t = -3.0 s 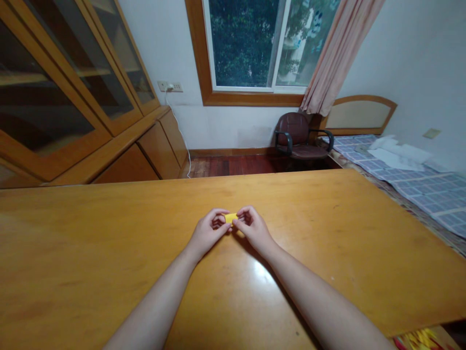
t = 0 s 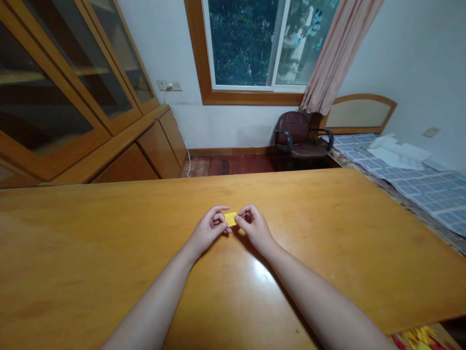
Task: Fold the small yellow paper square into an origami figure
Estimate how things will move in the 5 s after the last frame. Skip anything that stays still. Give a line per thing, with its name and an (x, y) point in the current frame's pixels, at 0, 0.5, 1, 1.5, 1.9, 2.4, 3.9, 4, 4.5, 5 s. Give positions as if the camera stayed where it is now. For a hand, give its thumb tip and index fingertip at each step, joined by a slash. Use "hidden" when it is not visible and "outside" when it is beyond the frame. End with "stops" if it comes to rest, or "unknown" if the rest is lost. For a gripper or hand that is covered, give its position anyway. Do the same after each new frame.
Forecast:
left hand: (229, 223)/(228, 211) (230, 223)/(228, 210) (230, 222)/(225, 206) (228, 220)/(223, 204) (228, 219)/(223, 204) (227, 219)/(223, 206) (228, 221)/(228, 217) (228, 222)/(228, 218) (228, 223)/(228, 221) (228, 223)/(229, 222)
right hand: (236, 217)/(241, 216) (234, 220)/(238, 217) (235, 219)/(241, 215) (237, 216)/(244, 212) (234, 220)/(237, 210) (234, 222)/(231, 213) (233, 222)/(231, 221) stops

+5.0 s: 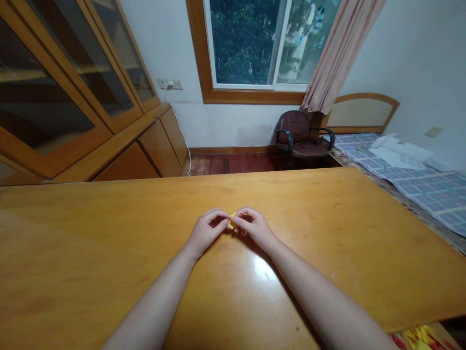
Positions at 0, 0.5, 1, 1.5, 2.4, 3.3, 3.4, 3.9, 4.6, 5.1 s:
left hand: (229, 221)/(230, 220) (229, 219)/(227, 217) (230, 221)/(228, 217) (230, 221)/(230, 219) (230, 220)/(227, 217) (232, 223)/(227, 212) (232, 223)/(227, 212) stops
right hand: (234, 219)/(236, 220) (234, 220)/(236, 218) (235, 219)/(235, 217) (235, 218)/(236, 216) (234, 219)/(236, 214) (236, 218)/(237, 209) (236, 218)/(237, 210) (236, 219)/(238, 212) stops

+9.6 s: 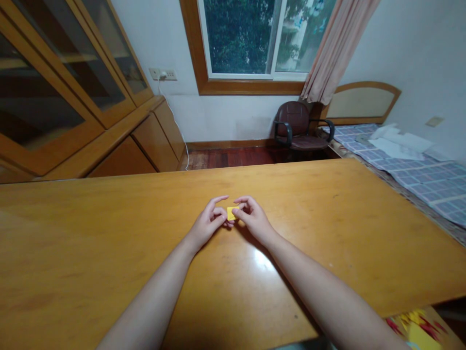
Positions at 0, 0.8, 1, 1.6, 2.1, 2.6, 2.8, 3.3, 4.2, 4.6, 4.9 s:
left hand: (228, 215)/(227, 199) (230, 219)/(227, 198) (231, 218)/(228, 198) (229, 218)/(227, 198) (230, 218)/(227, 197) (231, 218)/(226, 196) (230, 217)/(225, 195) (231, 217)/(225, 197) (227, 211)/(228, 212) (225, 209)/(221, 202) (224, 209)/(220, 201)

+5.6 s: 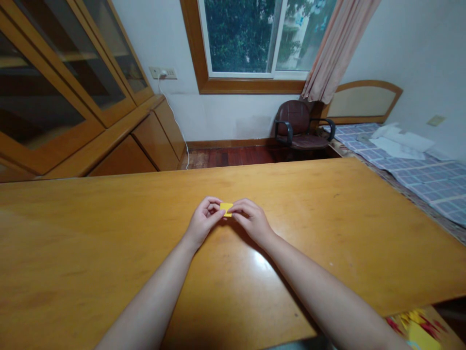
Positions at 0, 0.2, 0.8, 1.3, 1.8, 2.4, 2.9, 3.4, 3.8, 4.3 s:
left hand: (226, 211)/(220, 205) (227, 211)/(221, 203) (228, 212)/(223, 201) (229, 212)/(225, 203) (231, 214)/(226, 205) (229, 211)/(225, 203) (230, 213)/(227, 204) (231, 216)/(226, 203) (230, 214)/(226, 201) (230, 214)/(229, 214)
right hand: (233, 214)/(228, 215) (234, 213)/(229, 213) (233, 212)/(229, 211) (234, 209)/(234, 209) (233, 209)/(234, 209) (233, 210)/(232, 209) (234, 208)/(233, 210) (235, 207)/(233, 208) stops

